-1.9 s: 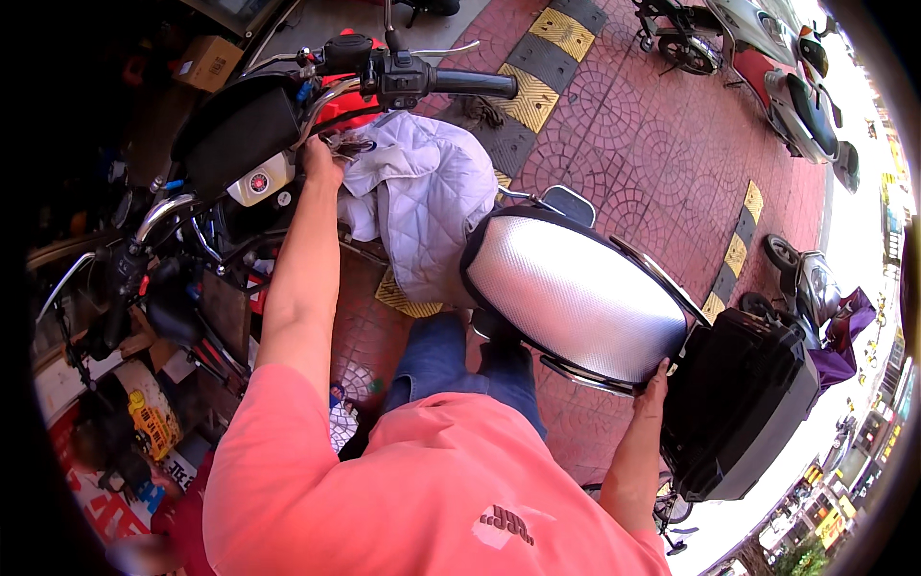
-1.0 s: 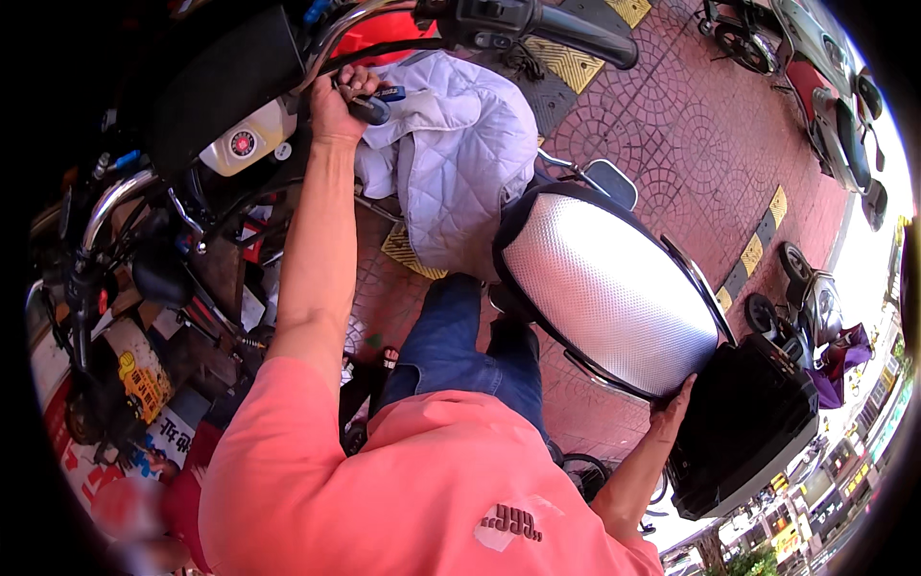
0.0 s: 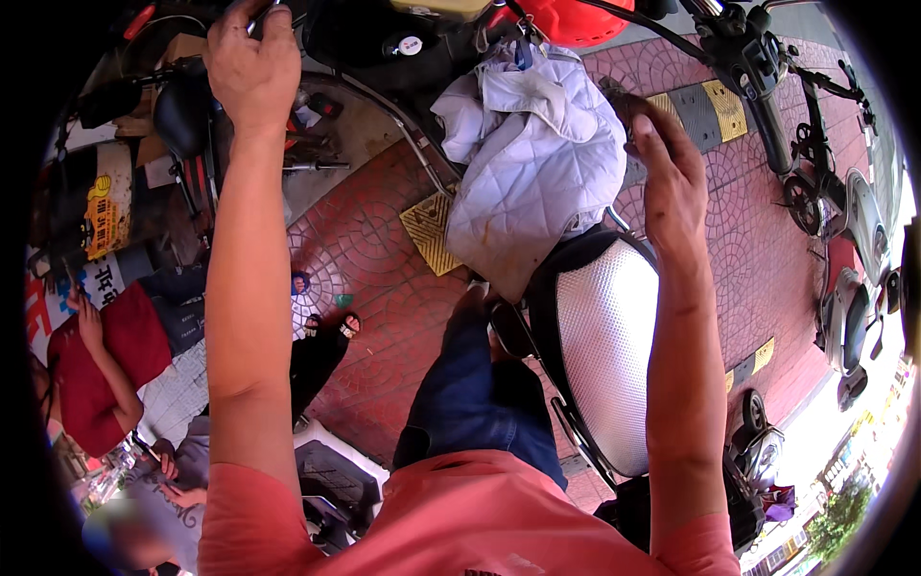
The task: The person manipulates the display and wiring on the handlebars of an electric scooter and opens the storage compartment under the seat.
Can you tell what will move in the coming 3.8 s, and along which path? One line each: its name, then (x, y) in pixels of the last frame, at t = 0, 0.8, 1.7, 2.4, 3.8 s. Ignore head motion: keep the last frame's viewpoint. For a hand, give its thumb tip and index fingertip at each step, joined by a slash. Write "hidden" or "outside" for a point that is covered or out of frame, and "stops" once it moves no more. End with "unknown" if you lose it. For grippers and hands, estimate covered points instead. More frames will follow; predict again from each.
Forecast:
silver and black hinged scooter seat: (602, 346) (602, 346) (602, 346) (602, 346) (621, 350)
left hand: (289, 8)/(275, 3) (286, 19)/(260, 26) (283, 20)/(263, 23) (283, 19)/(266, 28) (554, 351)/(566, 365)
right hand: (646, 123)/(630, 108) outside (502, 1)/(490, 8) outside/(494, 3) outside

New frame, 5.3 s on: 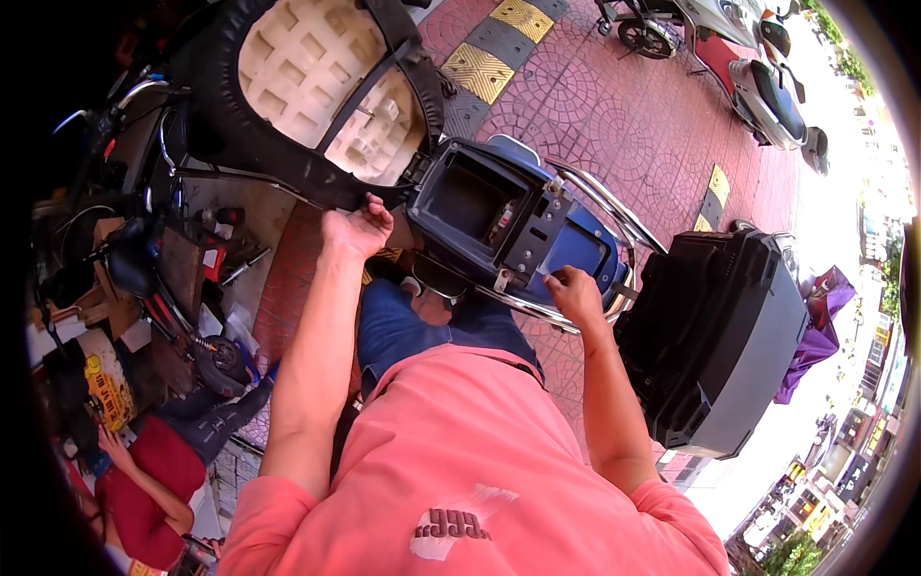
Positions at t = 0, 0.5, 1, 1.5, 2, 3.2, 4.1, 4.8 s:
left hand: (337, 194)/(367, 195) (336, 201)/(366, 197) (307, 224)/(341, 225) (215, 192)/(237, 193) unknown
right hand: (534, 282)/(546, 268) (530, 291)/(534, 290) (524, 257)/(529, 263) (550, 268)/(553, 268) (558, 287)/(562, 291) (563, 282)/(566, 291) (553, 264)/(560, 269) (571, 258)/(584, 262)

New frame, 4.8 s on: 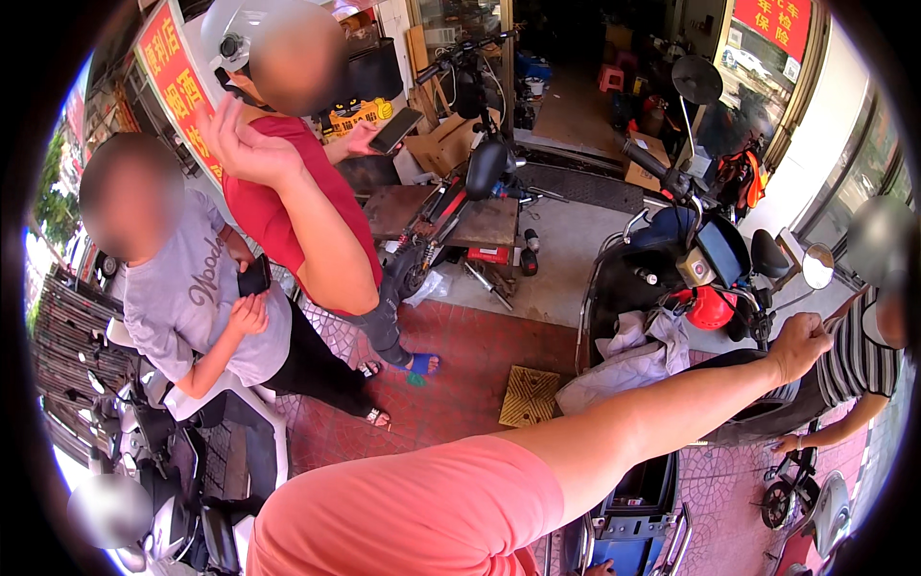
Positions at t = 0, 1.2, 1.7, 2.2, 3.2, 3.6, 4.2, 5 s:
silver and black hinged scooter seat: (727, 410) (727, 410) (727, 410) (727, 410) (651, 507) (650, 510) (638, 515) (638, 515)
left hand: (825, 339)/(814, 346) (826, 297)/(821, 314) (838, 310)/(827, 325) (837, 327)/(827, 341) (459, 414)/(450, 410) (416, 419)/(414, 426) (498, 378)/(491, 383) (455, 384)/(453, 393)
right hand: (606, 559)/(604, 569) (612, 561)/(599, 569) (611, 560)/(598, 569) (609, 560)/(597, 570) outside outside outside outside

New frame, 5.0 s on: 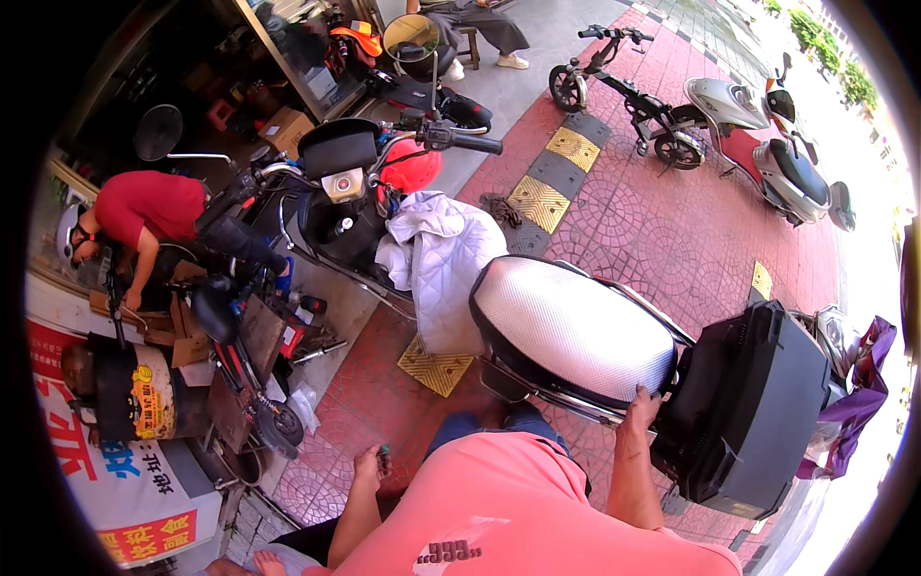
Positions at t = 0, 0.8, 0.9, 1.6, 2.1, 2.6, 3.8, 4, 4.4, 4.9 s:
left hand: (374, 445)/(381, 450) (372, 425)/(374, 433) (370, 425)/(372, 432) (359, 446)/(361, 454) (385, 411)/(385, 419) (342, 388)/(340, 394) (336, 393)/(338, 398) (343, 399)/(344, 402) (347, 406)/(348, 406) (328, 446)/(335, 449)
right hand: (637, 379)/(644, 378) (313, 564)/(316, 547) (323, 564)/(328, 546) (554, 526)/(556, 523) (604, 476)/(600, 475) (502, 506)/(497, 507) (495, 505)/(492, 506) (504, 508)/(502, 507) (552, 475)/(548, 474) (435, 318)/(440, 320)

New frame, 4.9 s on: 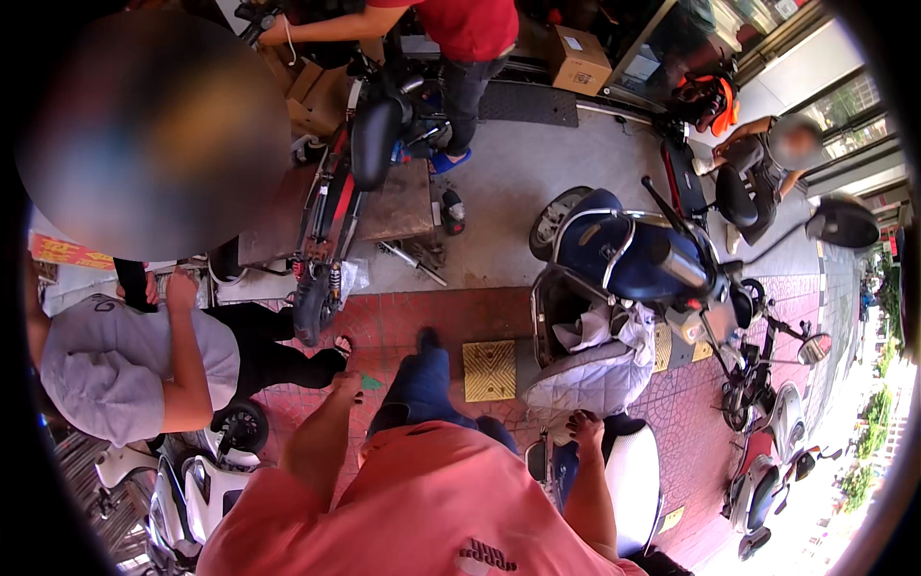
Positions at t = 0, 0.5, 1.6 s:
left hand: (360, 372)/(361, 376) (360, 345)/(362, 346) (355, 225)/(361, 229)
right hand: (578, 414)/(574, 413) (480, 270)/(488, 270) (586, 167)/(593, 176)

